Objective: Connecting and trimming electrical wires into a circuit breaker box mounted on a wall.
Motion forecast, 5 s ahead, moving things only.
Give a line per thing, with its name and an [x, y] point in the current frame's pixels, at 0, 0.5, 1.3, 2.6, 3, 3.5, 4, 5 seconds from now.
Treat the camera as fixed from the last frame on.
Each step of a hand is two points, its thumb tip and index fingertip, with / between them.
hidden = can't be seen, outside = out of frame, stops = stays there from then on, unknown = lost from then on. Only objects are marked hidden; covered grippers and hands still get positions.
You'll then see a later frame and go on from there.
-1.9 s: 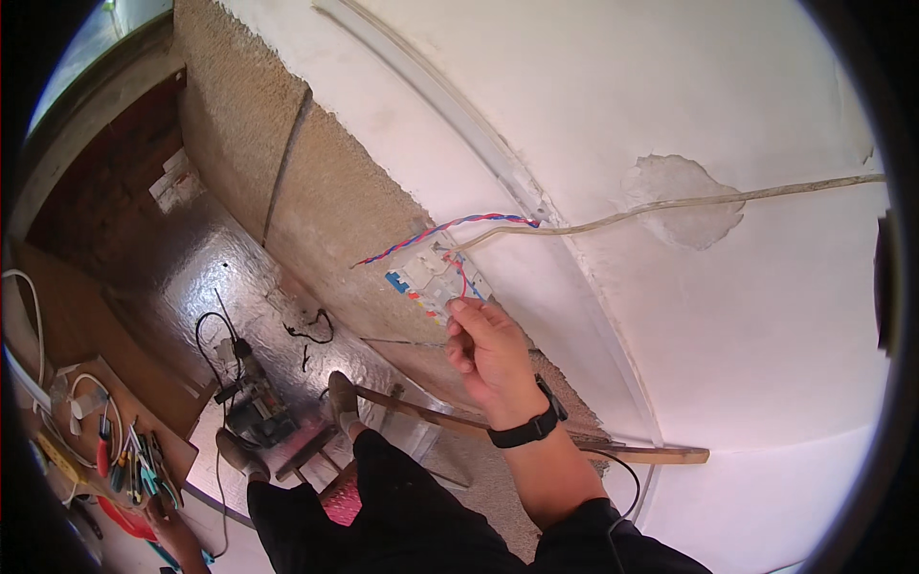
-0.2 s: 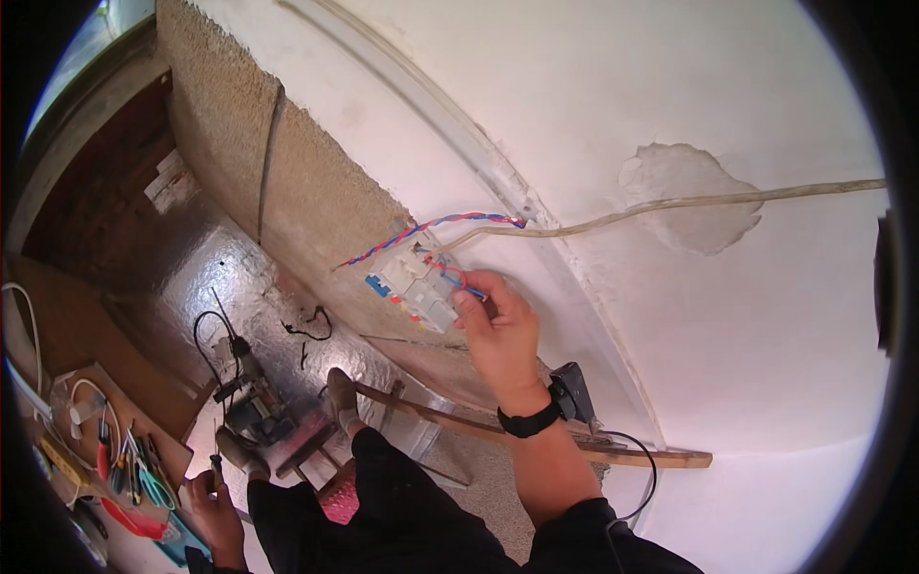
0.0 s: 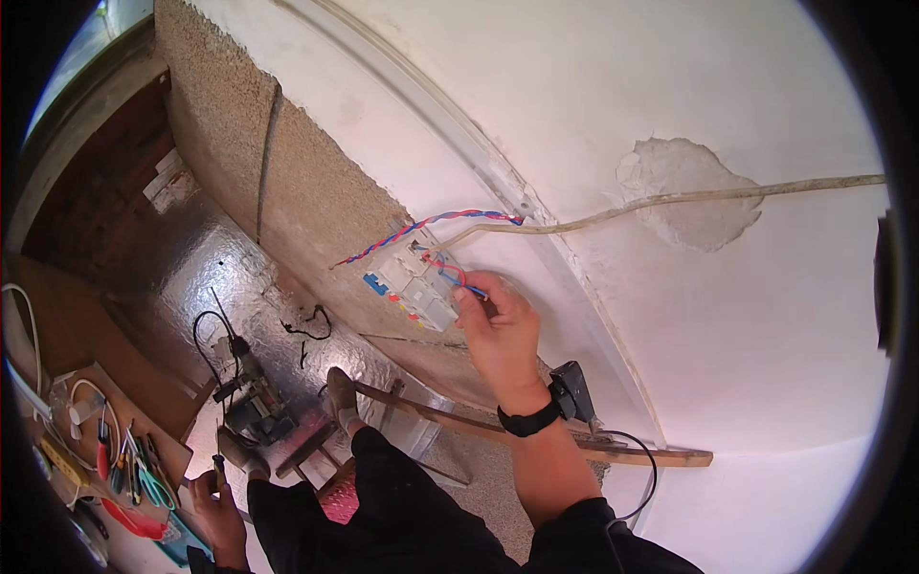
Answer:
yellow and black screwdriver: [218, 461] [219, 462] [233, 464] [383, 402] [398, 387] [401, 378] [400, 369] [397, 360]
left hand: [223, 492]/[211, 477] [224, 491]/[212, 477] [235, 491]/[226, 477] [374, 435]/[363, 412] [386, 425]/[377, 402] [392, 418]/[380, 394] [389, 410]/[377, 386] [378, 385]/[374, 371]
right hand: [459, 295]/[462, 284] [462, 289]/[466, 278] [468, 286]/[471, 280] [470, 284]/[472, 278] [470, 286]/[475, 283] [421, 359]/[423, 348] [417, 336]/[405, 338] [417, 326]/[401, 331]

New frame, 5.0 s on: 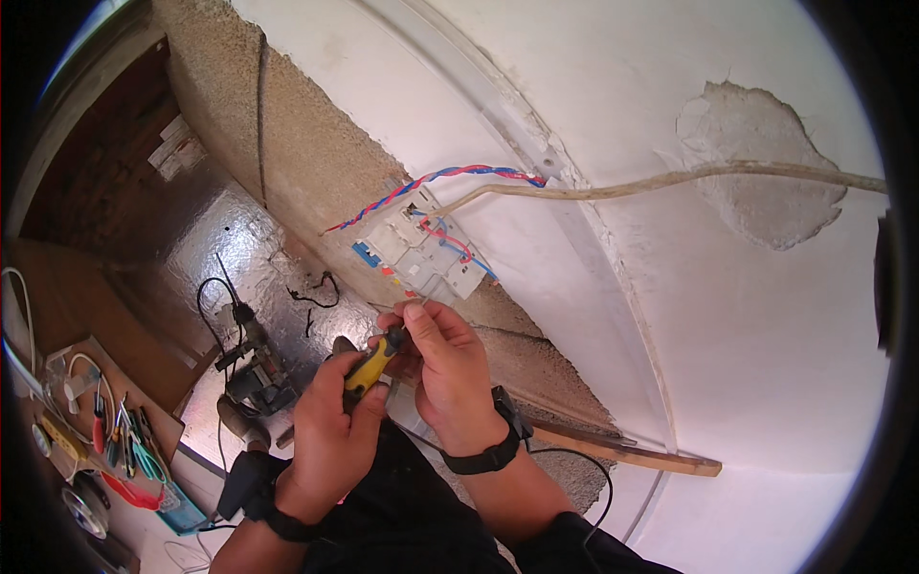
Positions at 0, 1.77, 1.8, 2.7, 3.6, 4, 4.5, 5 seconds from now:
left hand: [365, 372]/[365, 353] [373, 374]/[368, 361] [372, 372]/[365, 359] [387, 378]/[372, 363] [382, 367]/[399, 365] [388, 366]/[373, 332] [391, 359]/[385, 341] [392, 360]/[377, 331]

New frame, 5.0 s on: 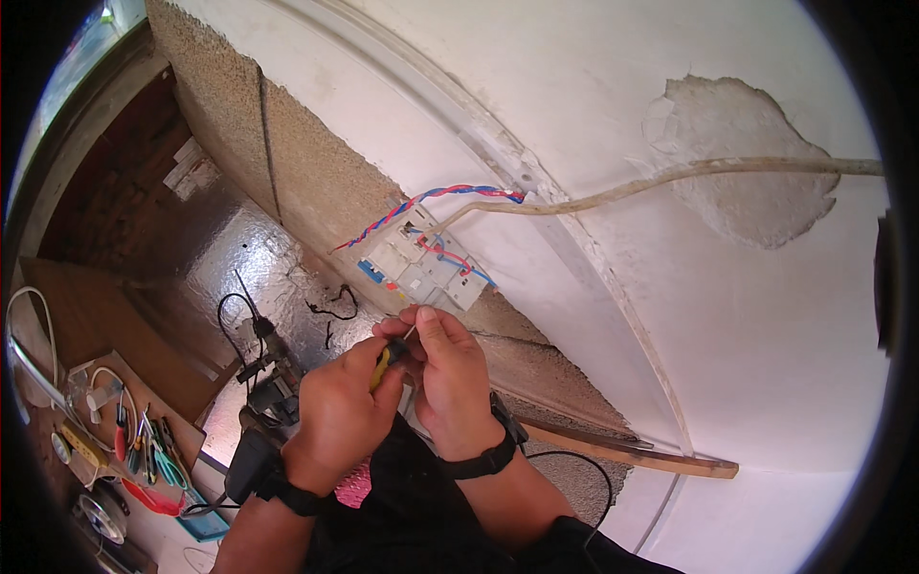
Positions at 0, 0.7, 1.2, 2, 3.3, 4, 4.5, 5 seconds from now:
yellow and black screwdriver: [393, 350] [391, 350] [388, 346] [322, 382] [310, 391] [309, 379] [307, 368] [305, 367]
short blue jumper wire: [467, 268] [467, 268] [467, 268] [471, 272] [463, 241] [459, 230] [461, 232] [457, 239]
left hand: [397, 371]/[382, 344] [394, 369]/[386, 347] [385, 363]/[378, 345] [317, 385]/[324, 393] [309, 394]/[314, 397] [307, 385]/[314, 390] [305, 375]/[311, 373] [300, 374]/[308, 374]
right hand: [427, 310]/[406, 315] [422, 312]/[398, 317] [422, 309]/[395, 312] [525, 289]/[512, 260] [495, 266]/[484, 253] [482, 262]/[473, 249] stops

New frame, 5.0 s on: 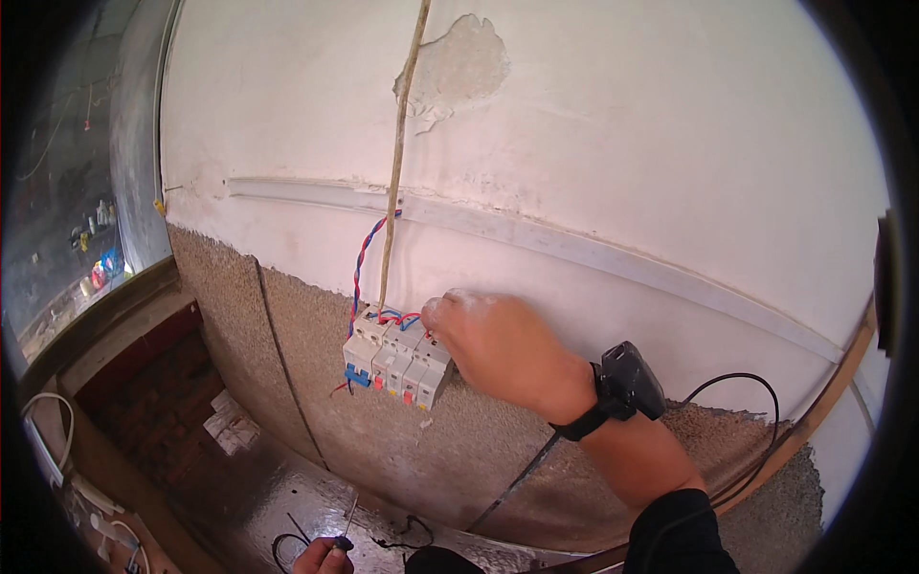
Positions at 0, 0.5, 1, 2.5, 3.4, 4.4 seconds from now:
yellow and black screwdriver: [343, 542] [342, 549] [370, 524] [345, 549] [402, 515] [433, 470]
short blue jumper wire: [418, 317] [425, 318] [427, 321] [438, 338] stops
left hand: [337, 548]/[351, 553] [338, 554]/[352, 563] [366, 528]/[379, 527] [335, 556]/[354, 564] [399, 533]/[402, 526] [430, 485]/[438, 480]
right hand: [448, 332]/[442, 325] [443, 319]/[437, 315] [442, 321]/[445, 321] [459, 353]/[454, 340] [459, 356]/[452, 339] [463, 360]/[452, 342]

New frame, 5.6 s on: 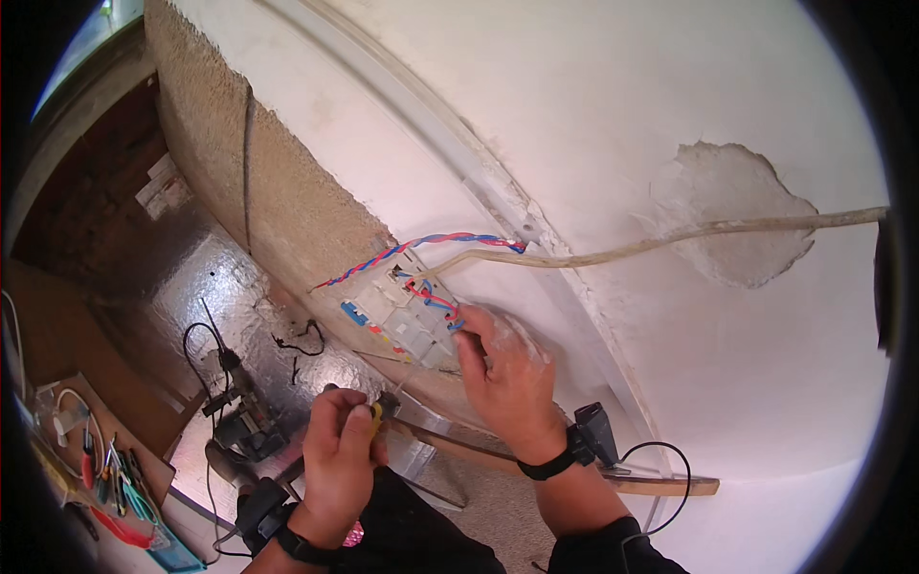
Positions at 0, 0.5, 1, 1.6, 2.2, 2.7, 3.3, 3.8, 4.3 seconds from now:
left hand: [377, 421]/[362, 405] [385, 428]/[379, 410] [355, 410]/[354, 402] [369, 429]/[366, 417] [380, 442]/[369, 417] [383, 436]/[372, 417] [376, 433]/[368, 412] [376, 431]/[368, 414] [373, 439]/[384, 425]
right hand: [464, 336]/[466, 312] [408, 395]/[404, 395] [394, 374]/[380, 383] [406, 368]/[388, 379] [415, 369]/[393, 381] [413, 368]/[392, 377] [419, 366]/[396, 374] stops

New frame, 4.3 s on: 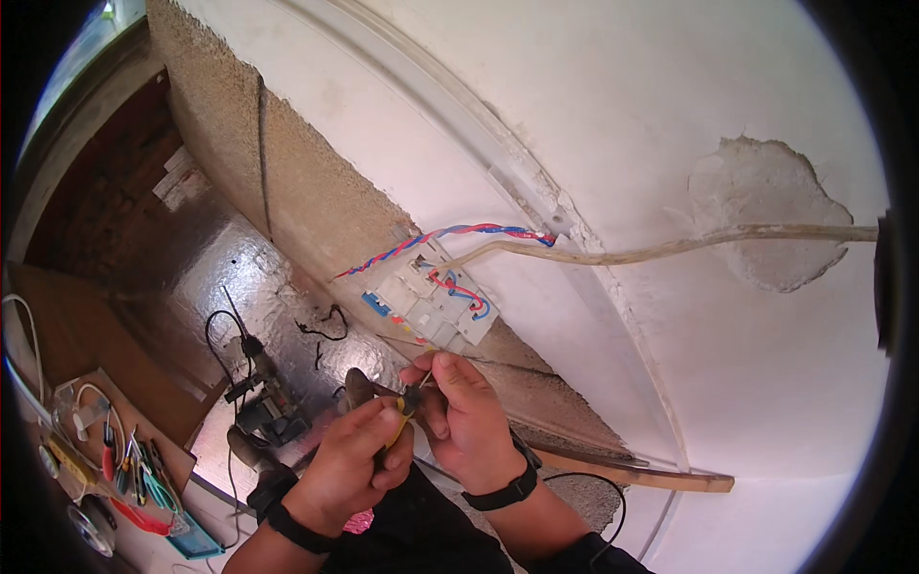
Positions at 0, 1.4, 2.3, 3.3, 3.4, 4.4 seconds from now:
yellow and black screwdriver: [411, 397] [412, 396] [413, 395] [421, 389] [421, 389] [386, 408]
left hand: [394, 431]/[406, 416] [414, 408]/[411, 404] [410, 402]/[408, 382] [415, 394]/[421, 388] [417, 391]/[425, 389] [381, 415]/[387, 425]
right hand: [444, 356]/[419, 363] [439, 358]/[412, 371] [438, 359]/[413, 367] [448, 350]/[421, 361] [449, 350]/[423, 361] [414, 373]/[389, 378]

